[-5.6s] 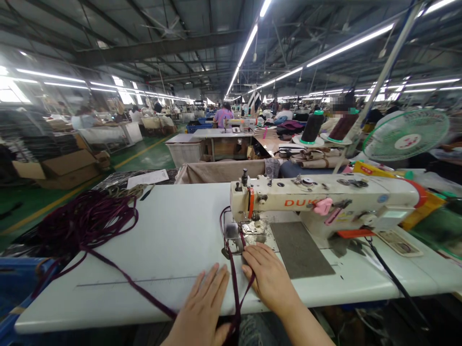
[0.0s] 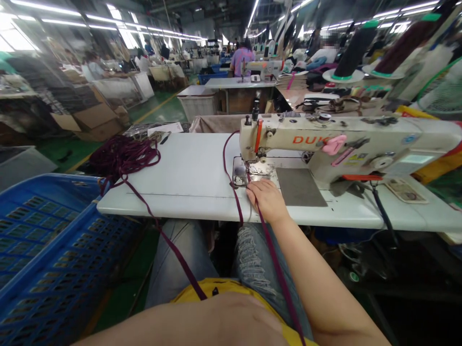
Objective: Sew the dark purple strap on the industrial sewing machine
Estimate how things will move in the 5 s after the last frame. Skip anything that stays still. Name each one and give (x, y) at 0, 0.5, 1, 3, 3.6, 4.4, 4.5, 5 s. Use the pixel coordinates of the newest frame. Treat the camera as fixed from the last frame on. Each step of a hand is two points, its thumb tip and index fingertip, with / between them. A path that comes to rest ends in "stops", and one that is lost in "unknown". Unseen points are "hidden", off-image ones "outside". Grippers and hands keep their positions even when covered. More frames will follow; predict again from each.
dark purple strap: (264, 229) (263, 219) (263, 211) (246, 209) (251, 211) (249, 208) (251, 209) (249, 206)
left hand: outside (275, 328)/(274, 332) (256, 263)/(254, 273) unknown

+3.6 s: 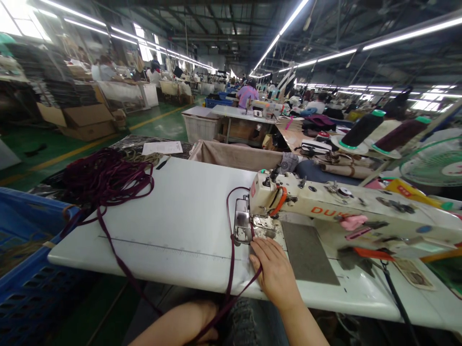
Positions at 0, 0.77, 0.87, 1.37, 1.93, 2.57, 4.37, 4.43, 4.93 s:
dark purple strap: (253, 280) (254, 281) (254, 280) (254, 280) (255, 276) (257, 274) (256, 292) (254, 288) (259, 286)

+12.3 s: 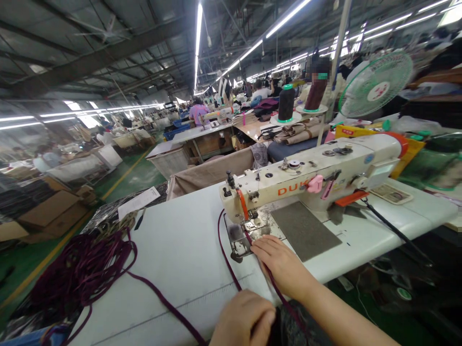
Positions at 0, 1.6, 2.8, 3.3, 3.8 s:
dark purple strap: (276, 288) (253, 287) (265, 292) (235, 279) (240, 257)
left hand: (261, 299)/(267, 303) (229, 225)/(228, 225) (229, 223)/(233, 225) (226, 224)/(227, 224) (235, 236)/(236, 233)
right hand: (260, 258)/(248, 249) (256, 272)/(258, 268) (248, 281)/(242, 288) (254, 291)/(236, 297) (240, 266)/(240, 248)

